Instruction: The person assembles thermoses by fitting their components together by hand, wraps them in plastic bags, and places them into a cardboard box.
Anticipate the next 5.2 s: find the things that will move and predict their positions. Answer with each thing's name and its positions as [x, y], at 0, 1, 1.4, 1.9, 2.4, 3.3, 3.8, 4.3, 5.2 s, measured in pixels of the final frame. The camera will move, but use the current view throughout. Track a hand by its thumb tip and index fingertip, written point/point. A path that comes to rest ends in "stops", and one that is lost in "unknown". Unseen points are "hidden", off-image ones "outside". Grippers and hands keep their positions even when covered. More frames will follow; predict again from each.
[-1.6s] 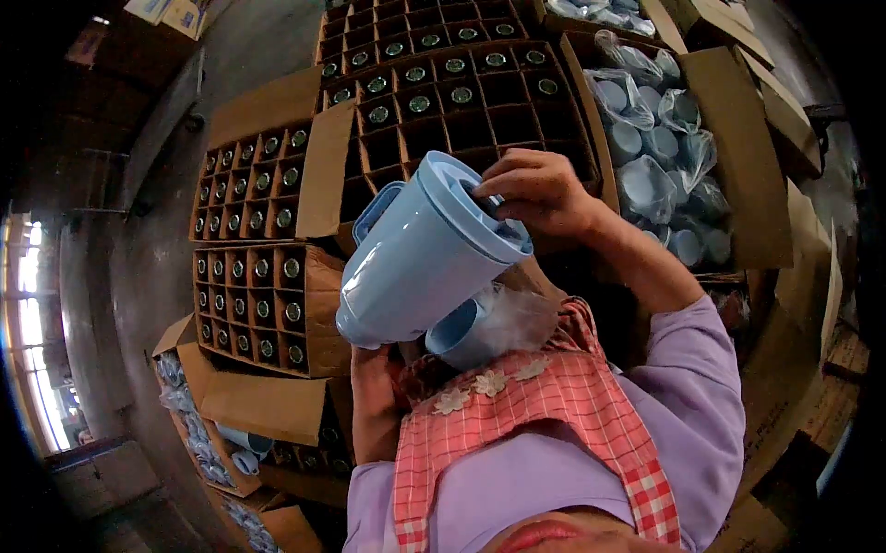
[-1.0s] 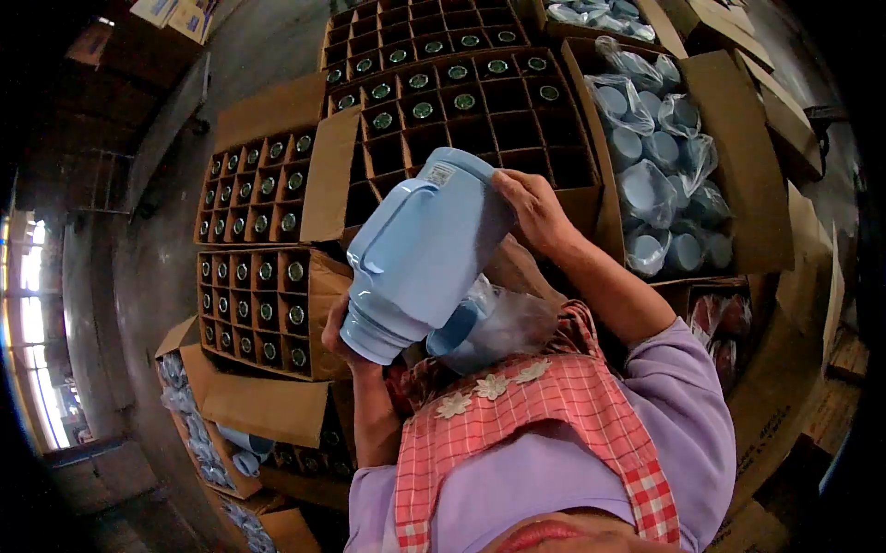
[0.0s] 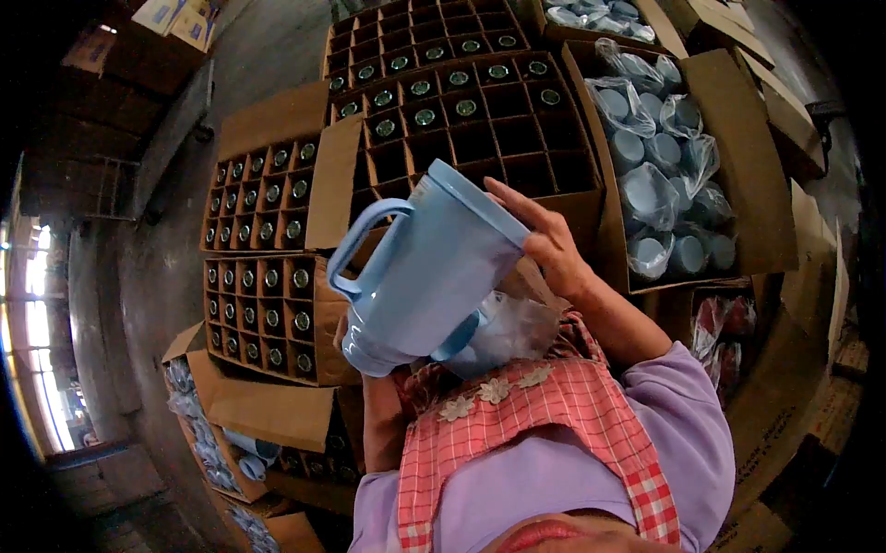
light blue thermos with handle: [429, 270] [423, 286] [425, 288] [434, 279] [436, 272] [437, 266] [421, 262] [422, 256] [437, 289]
left hand: [362, 309]/[369, 297] [355, 330]/[360, 314] [355, 319]/[363, 304] [359, 323]/[359, 302] [351, 317]/[356, 300] [384, 322]/[360, 307] [344, 315]/[355, 291] [362, 310]/[369, 291] [379, 358]/[392, 335]
right hand: [524, 223]/[491, 186] [483, 238]/[490, 229] [506, 250]/[477, 233] [524, 243]/[492, 196] [539, 268]/[505, 209] [503, 182]/[483, 193] [497, 182]/[473, 183] [524, 220]/[472, 188] [504, 281]/[487, 266]

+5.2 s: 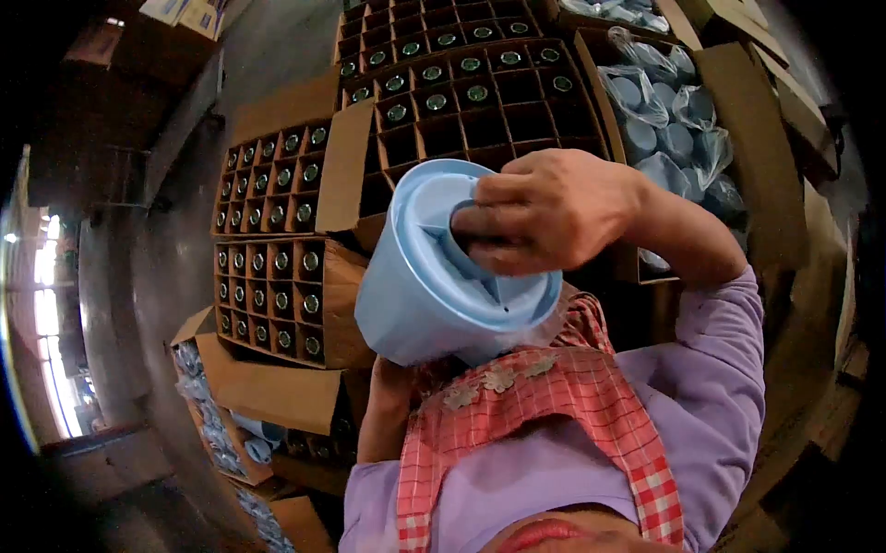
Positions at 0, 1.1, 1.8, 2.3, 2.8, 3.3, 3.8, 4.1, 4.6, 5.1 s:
light blue thermos with handle: [443, 270] [449, 235] [416, 218] [456, 274] [367, 264] [357, 255] [401, 290] [374, 269] [371, 230] [363, 218]
light blue cup lid: [485, 353] [485, 353] [485, 353] [485, 353] [485, 353] [430, 345] [460, 354] [429, 331] [428, 301] [413, 281]
left hand: [385, 339]/[398, 317] [382, 283]/[399, 265] [386, 283]/[414, 271] [389, 304]/[413, 261] [340, 287]/[356, 262] [332, 293]/[342, 271] [372, 327]/[387, 311] [359, 313]/[370, 290] [353, 277]/[362, 253] [346, 273]/[353, 251]
right hand: [508, 259]/[490, 243] [520, 185]/[494, 164] [473, 191]/[451, 141] [462, 176]/[446, 170] [467, 196]/[456, 177] [483, 339]/[480, 326] [514, 370]/[495, 304] [500, 355]/[494, 253] [485, 314]/[484, 226] [481, 290]/[457, 234]

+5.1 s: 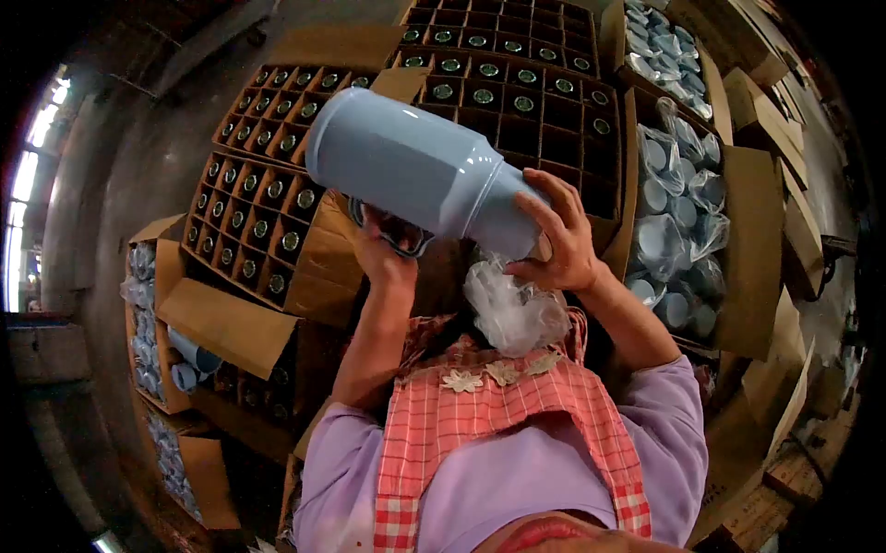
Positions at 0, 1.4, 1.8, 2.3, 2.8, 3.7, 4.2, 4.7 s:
light blue thermos with handle: [404, 163] [416, 230] [484, 222] [477, 206] [477, 206] [574, 149] [645, 112] [646, 123]
light blue cup lid: [507, 212] [449, 318] hidden hidden hidden [539, 226] [652, 95] [643, 116]
clear plastic bag: [515, 304] [536, 266] [573, 86] [481, 110] [527, 115] [614, 129] [659, 117] [659, 121]
left hand: [366, 210]/[378, 192] [350, 240]/[348, 225] [410, 219]/[420, 213] [434, 128]/[426, 108] [404, 195]/[382, 204] [536, 160]/[538, 155] [649, 140]/[655, 131] [645, 123]/[644, 125]
right hand: [509, 263]/[516, 201] [537, 262]/[537, 248] [580, 97]/[579, 88] [504, 89]/[501, 91] [570, 212]/[565, 204] [623, 256]/[656, 219] [685, 120]/[698, 116] [662, 191]/[660, 192]

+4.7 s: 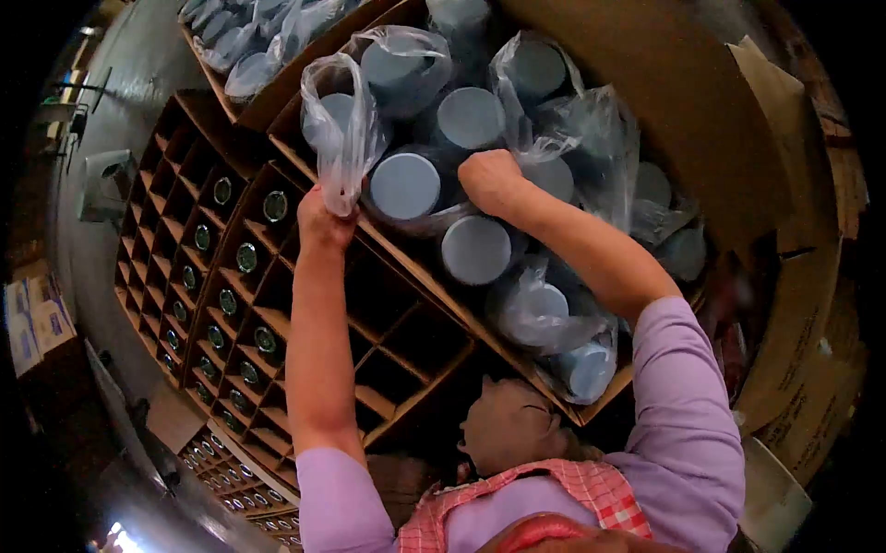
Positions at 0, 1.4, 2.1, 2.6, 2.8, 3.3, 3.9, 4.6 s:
light blue thermos wrapped in plastic: [471, 122] [510, 94] [594, 86] [602, 94] [603, 92] [586, 95] [467, 131] [464, 124]
left hand: [334, 173]/[341, 165] [418, 222]/[420, 213] [469, 211]/[456, 159] [538, 130]/[525, 63] [525, 118]/[516, 64] [489, 135]/[484, 98] [499, 241]/[490, 230] [471, 251]/[463, 224]
right hand: [478, 187]/[476, 185] [665, 94]/[659, 91] [740, 119]/[744, 131] [739, 126]/[738, 138] [731, 124]/[726, 128] [686, 124]/[672, 119] [495, 235]/[493, 228] [432, 61]/[431, 53]

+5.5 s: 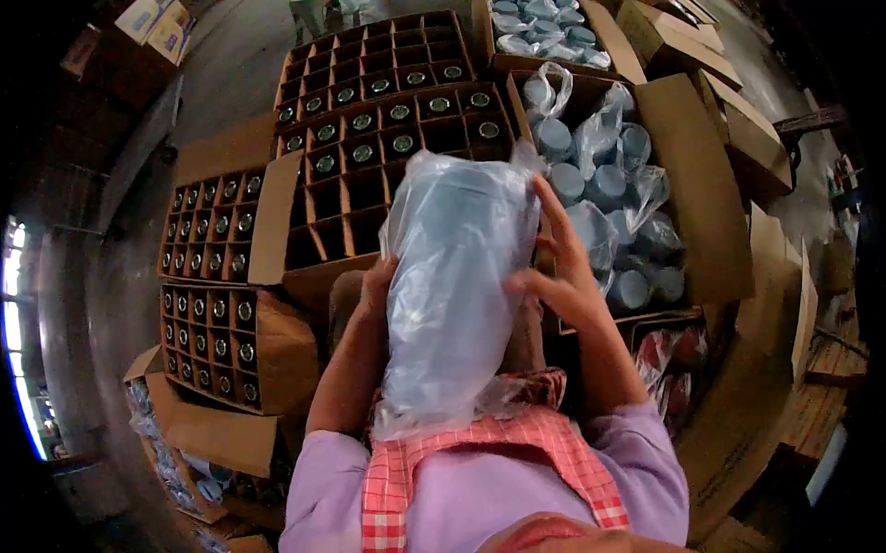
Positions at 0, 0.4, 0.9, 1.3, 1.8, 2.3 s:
light blue thermos with handle: [454, 270] [400, 312] [386, 228] [359, 161] [352, 136] [347, 136]
light blue cup lid: [432, 387] [400, 390] [410, 360] [409, 372] stops
clear plastic bag: [454, 283] [366, 311] [492, 212] [462, 236] [435, 193] [435, 193]
left hand: [398, 259]/[427, 240] [333, 323]/[345, 265] [392, 335]/[356, 281] [353, 214]/[317, 186] [369, 197]/[360, 173] [312, 180]/[286, 161]
right hand: [507, 283]/[539, 185] [438, 182]/[430, 189] [477, 165]/[481, 164] [444, 215]/[452, 212] [393, 180]/[390, 145] [406, 130]/[402, 124]

